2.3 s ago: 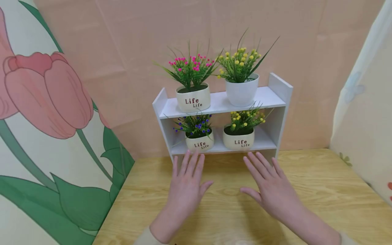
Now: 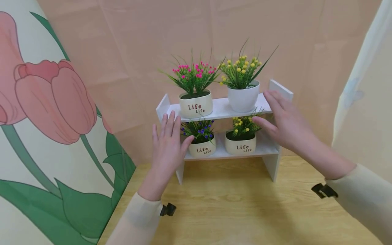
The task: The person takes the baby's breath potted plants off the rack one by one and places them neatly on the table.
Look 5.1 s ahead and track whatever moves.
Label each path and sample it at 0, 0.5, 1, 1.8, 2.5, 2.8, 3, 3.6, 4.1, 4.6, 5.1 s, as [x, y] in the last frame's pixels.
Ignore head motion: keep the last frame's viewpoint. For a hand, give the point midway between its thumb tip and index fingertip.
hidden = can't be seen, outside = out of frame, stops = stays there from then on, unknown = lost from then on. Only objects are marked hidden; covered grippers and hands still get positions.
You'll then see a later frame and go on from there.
yellow flowers in round white pot: [243, 87] [243, 87] [243, 87] [243, 88] [242, 88] [242, 87] [242, 88] [246, 87] [253, 88] [261, 97] [270, 111]
right hand: [267, 105] [265, 92] [261, 86] [254, 83] [250, 82] [250, 83] [250, 83] [255, 83] [261, 86] [268, 99] [277, 114]

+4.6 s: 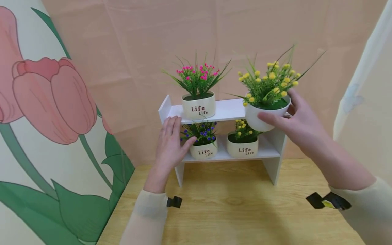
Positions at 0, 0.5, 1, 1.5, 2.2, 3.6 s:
yellow flowers in round white pot: [267, 100] [276, 115] [292, 134] [306, 146] [323, 162] hidden
right hand: [273, 102] [282, 117] [300, 136] [315, 147] [329, 162] unknown

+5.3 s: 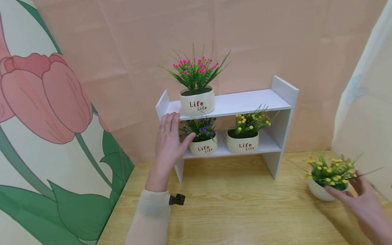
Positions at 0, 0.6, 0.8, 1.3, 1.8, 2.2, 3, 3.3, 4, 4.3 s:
yellow flowers in round white pot: [329, 180] [331, 187] stops
right hand: [351, 176] [359, 169] [360, 165] [348, 151] [311, 127] [279, 111] [237, 90] [227, 88] unknown

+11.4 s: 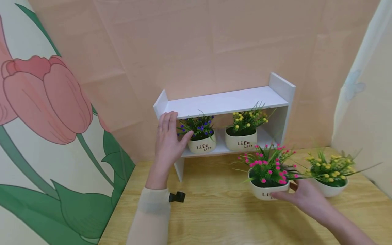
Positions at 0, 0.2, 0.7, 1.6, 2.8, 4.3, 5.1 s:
pink flowers in cream Life pot: [269, 176] [269, 177] [271, 177] [276, 179] stops
right hand: [280, 178] [280, 178] [281, 180] [286, 184] [290, 185] [310, 184] [302, 165]

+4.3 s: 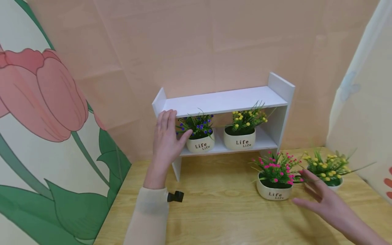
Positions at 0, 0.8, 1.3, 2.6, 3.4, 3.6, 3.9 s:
right hand: [307, 183] [301, 164] [290, 148] [274, 115] stops

